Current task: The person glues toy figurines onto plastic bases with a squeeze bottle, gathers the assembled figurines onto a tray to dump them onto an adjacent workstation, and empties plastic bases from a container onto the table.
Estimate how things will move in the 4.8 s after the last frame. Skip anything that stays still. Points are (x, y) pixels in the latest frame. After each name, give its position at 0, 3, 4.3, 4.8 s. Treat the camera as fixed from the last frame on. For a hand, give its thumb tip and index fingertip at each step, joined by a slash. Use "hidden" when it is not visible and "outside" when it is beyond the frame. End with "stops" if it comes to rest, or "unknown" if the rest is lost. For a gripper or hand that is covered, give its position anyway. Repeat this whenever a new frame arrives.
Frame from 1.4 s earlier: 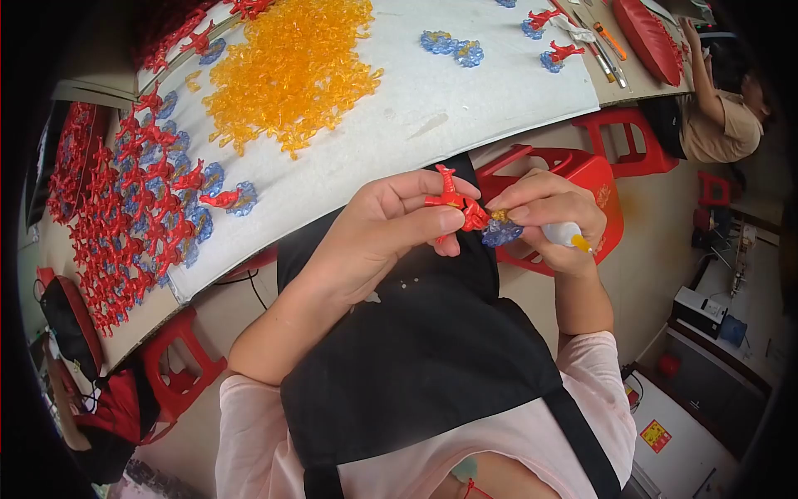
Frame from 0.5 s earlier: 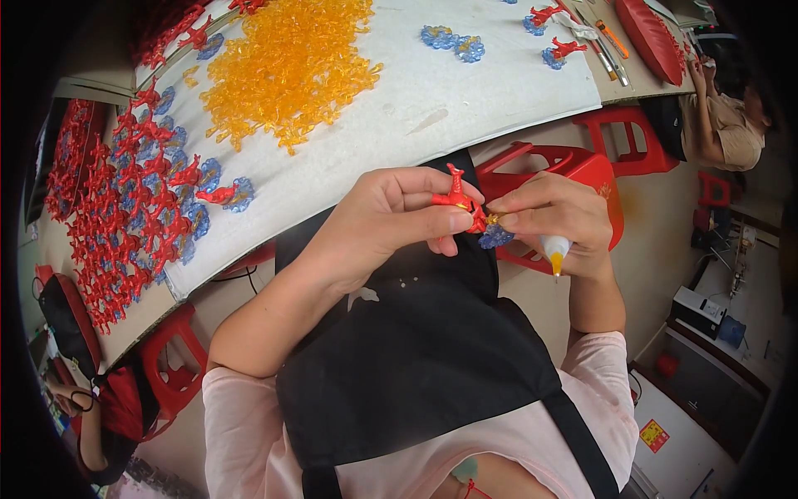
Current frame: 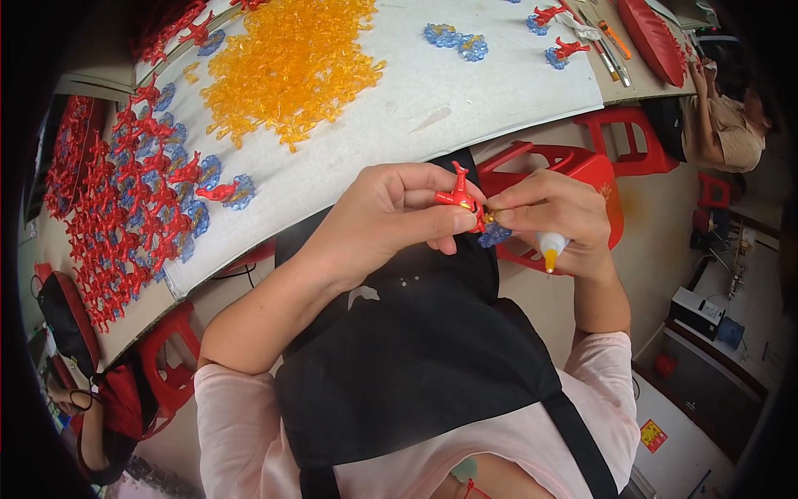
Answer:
glue squeeze bottle with yellow nozzle: (552, 245) hidden (583, 195) (565, 189)
red horse figurine: (463, 200) hidden outside outside
blue plastic base: (494, 233) hidden outside outside

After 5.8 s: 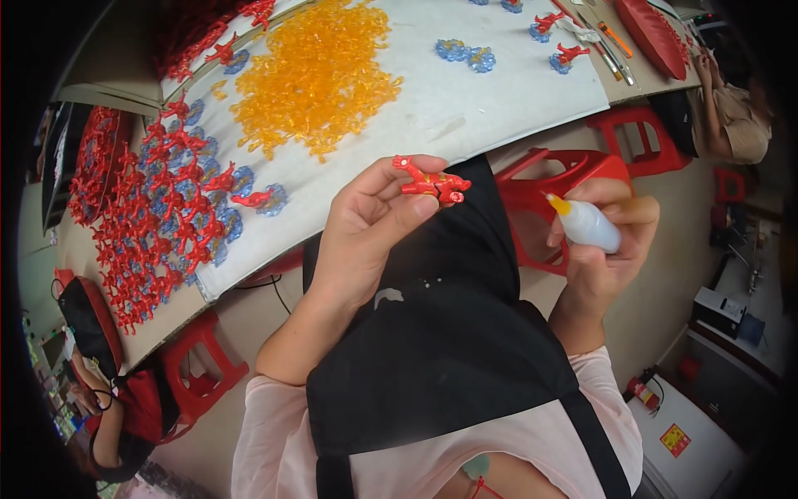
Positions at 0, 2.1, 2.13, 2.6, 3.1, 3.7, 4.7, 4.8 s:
glue squeeze bottle with yellow nozzle: (589, 226) (569, 229) (574, 217) (502, 82) (523, 172) (564, 204) (574, 246) (571, 248)
red horse figurine: (433, 185) (425, 175) (418, 168) (394, 153) (409, 148) (444, 167) (473, 197) (473, 198)
blue plastic base: (480, 59) (480, 59) (480, 59) (485, 63) (504, 145) (507, 194) (509, 223) (507, 224)
left hand: (435, 200)/(441, 165) (421, 183)/(433, 158) (410, 177)/(423, 153) (371, 159)/(392, 136) (386, 151)/(410, 129) (416, 159)/(447, 148) (470, 205)/(485, 188) (472, 207)/(489, 192)
right hand: (562, 254)/(606, 209) (532, 244)/(585, 210) (540, 227)/(589, 194) (497, 90)/(492, 63) (514, 156)/(503, 138) (514, 197)/(518, 176) (515, 227)/(523, 209) (514, 228)/(521, 210)

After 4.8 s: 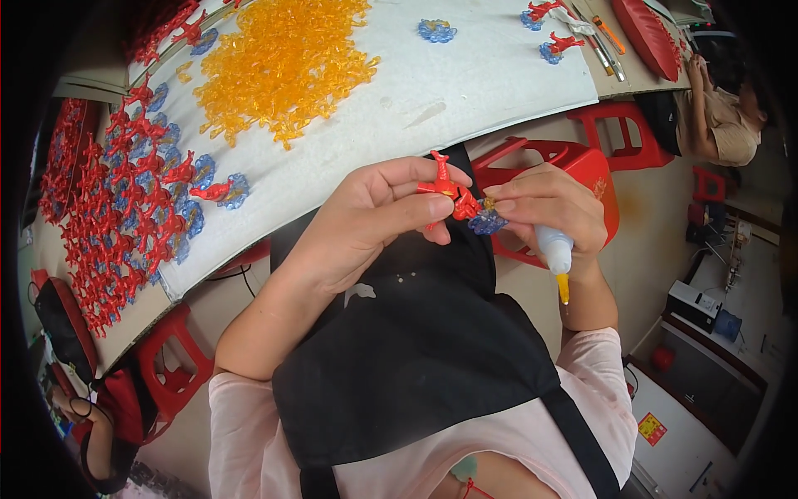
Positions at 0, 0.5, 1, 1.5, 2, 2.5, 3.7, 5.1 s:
glue squeeze bottle with yellow nozzle: (555, 248) (535, 267) (526, 273) (509, 278) (500, 282) (550, 238) (545, 234) (580, 154)
red horse figurine: (449, 191) (445, 192) (450, 191) (458, 193) (463, 198) (460, 192) hidden (490, 2)
blue plastic base: (486, 221) (478, 222) (475, 226) (473, 227) (475, 232) (487, 227) (486, 225) (486, 17)
left hand: (448, 201)/(466, 184) (449, 201)/(460, 186) (454, 199)/(464, 189) (465, 203)/(468, 196) (474, 208)/(472, 202) (468, 211)/(476, 192) unknown
right hand: (493, 224)/(502, 205) (500, 229)/(497, 208) (499, 225)/(498, 213) (499, 225)/(502, 222) (503, 234)/(507, 232) (494, 230)/(499, 205) (490, 233)/(490, 207) (542, 129)/(562, 104)

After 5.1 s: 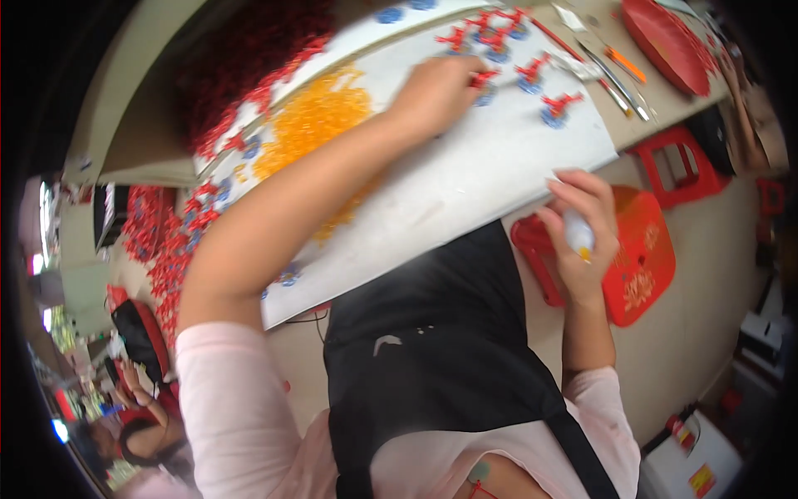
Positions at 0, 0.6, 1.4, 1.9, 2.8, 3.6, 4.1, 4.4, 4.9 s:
glue squeeze bottle with yellow nozzle: (579, 235) (583, 242) (552, 263) (550, 331) (491, 349) (493, 343) (470, 164) (437, 141) (521, 253)
red horse figurine: hidden hidden (216, 87) (394, 264) (413, 275) (415, 271) (344, 243) (345, 255) (392, 242)
blue plastic base: (432, 128) (432, 128) (432, 128) (432, 128) (432, 128) (432, 128) (432, 128) (458, 164) (497, 225)
left hand: (481, 92)/(481, 70) (266, 91)/(255, 79) (231, 88)/(231, 76) (399, 280)/(406, 249) (414, 291)/(419, 256) (408, 279)/(425, 253) (341, 254)/(349, 228) (338, 264)/(342, 238) (380, 249)/(395, 227)
right hand: (541, 211)/(555, 185) (552, 230)/(569, 195) (544, 279)/(558, 243) (532, 364)/(584, 306) (457, 366)/(501, 339) (461, 358)/(507, 333) (458, 172)/(468, 155) (447, 155)/(444, 131) (514, 236)/(504, 223)

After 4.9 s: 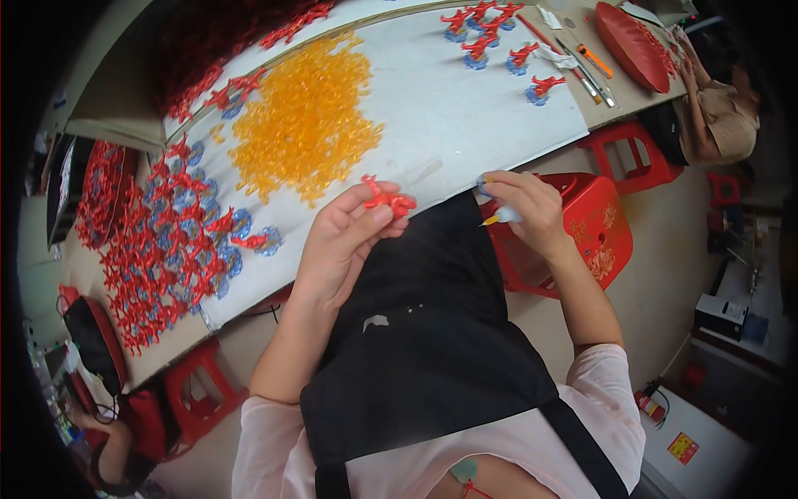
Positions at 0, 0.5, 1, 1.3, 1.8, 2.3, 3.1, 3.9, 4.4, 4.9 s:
glue squeeze bottle with yellow nozzle: (506, 215) (547, 235) (541, 236) (538, 237) (538, 254) (535, 261) (526, 256) (533, 239) stops
red horse figurine: (389, 200) (448, 227) (457, 232) (457, 232) (456, 233) (457, 236) (460, 228) (469, 212) stops
blue plastic base: (485, 187) (500, 251) (494, 254) (492, 252) (488, 258) (486, 264) (483, 257) (494, 241) stops
left hand: (379, 205)/(390, 186) (448, 233)/(456, 214) (460, 241)/(468, 222) (460, 244)/(466, 223) (462, 246)/(466, 230) (461, 242)/(468, 233) (470, 244)/(471, 230) (482, 234)/(480, 221) unknown
right hand: (497, 200)/(491, 185) (502, 257)/(513, 238) (494, 261)/(506, 241) (494, 259)/(506, 239) (495, 260)/(495, 242) (495, 264)/(492, 250) (493, 253)/(489, 241) (496, 240)/(498, 225) stops

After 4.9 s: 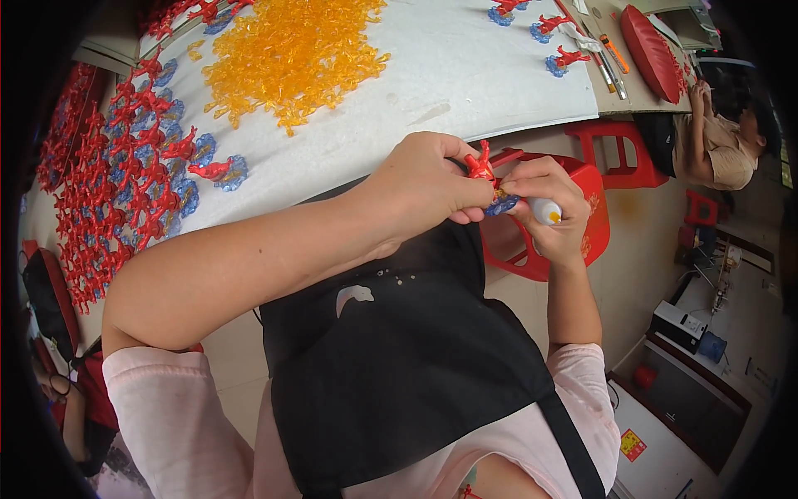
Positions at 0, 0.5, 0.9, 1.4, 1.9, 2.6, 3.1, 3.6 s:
glue squeeze bottle with yellow nozzle: (545, 211) (545, 212) (554, 268) (501, 62) (451, 22) stops
red horse figurine: (480, 166) (480, 168) (487, 209) (340, 175) (343, 148) (501, 37) (541, 41) (541, 41)
blue plastic base: (500, 205) (500, 205) (505, 245) (384, 180) (369, 156) (498, 53) (528, 55) (528, 55)
round red scalloped tray: (651, 54) (651, 54) (651, 54) (651, 54) (651, 54) (684, 101) (612, 229) (635, 199)
red plastic stool with gold print: (574, 215) (574, 215) (574, 215) (574, 215) (574, 215) (574, 215) (574, 215) (556, 205)
left hand: (491, 193)/(486, 180) (491, 193)/(486, 183) (497, 242)/(494, 223) (357, 197)/(353, 151) (333, 163)/(336, 138) (482, 46)/(494, 30) (508, 98)/(536, 57) (471, 124)/(487, 83)
right hand: (501, 205)/(508, 188) (501, 205)/(508, 190) (508, 246)/(517, 234) (470, 66)/(486, 46) (502, 37)/(528, 19) (653, 131)/(659, 131) (553, 247)/(564, 243) (557, 242)/(532, 233)

